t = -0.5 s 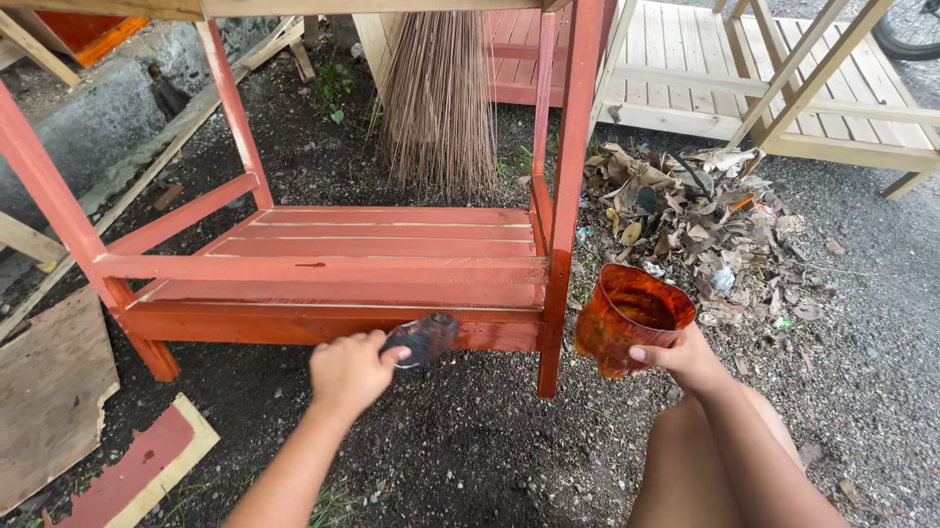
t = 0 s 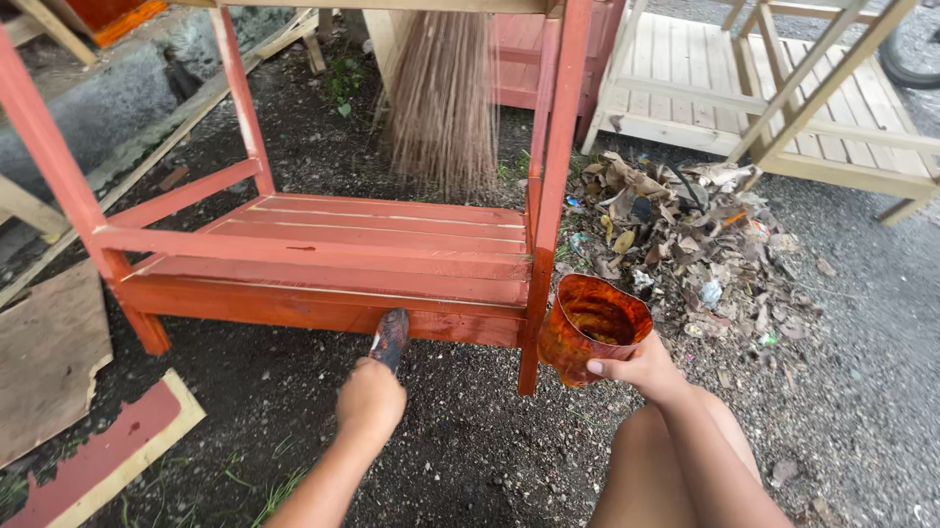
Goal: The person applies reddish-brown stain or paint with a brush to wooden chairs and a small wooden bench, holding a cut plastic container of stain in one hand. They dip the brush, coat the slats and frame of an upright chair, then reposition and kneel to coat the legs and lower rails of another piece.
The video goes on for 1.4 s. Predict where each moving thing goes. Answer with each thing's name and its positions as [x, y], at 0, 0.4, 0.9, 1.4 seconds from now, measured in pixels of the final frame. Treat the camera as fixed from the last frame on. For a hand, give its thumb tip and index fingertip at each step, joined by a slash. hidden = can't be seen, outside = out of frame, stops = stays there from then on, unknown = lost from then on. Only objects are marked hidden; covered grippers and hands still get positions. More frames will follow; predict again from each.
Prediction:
dark paintbrush: [389, 340] [464, 336] [432, 337] [434, 343]
cut plastic container of reddish-brown stain: [592, 329] [591, 317] [616, 310] [589, 316]
left hand: [381, 372]/[371, 374] [469, 372]/[463, 371] [416, 350]/[399, 356] [440, 360]/[439, 378]
right hand: [594, 366]/[592, 312] [592, 353]/[589, 305] [618, 344]/[617, 296] [590, 351]/[588, 303]

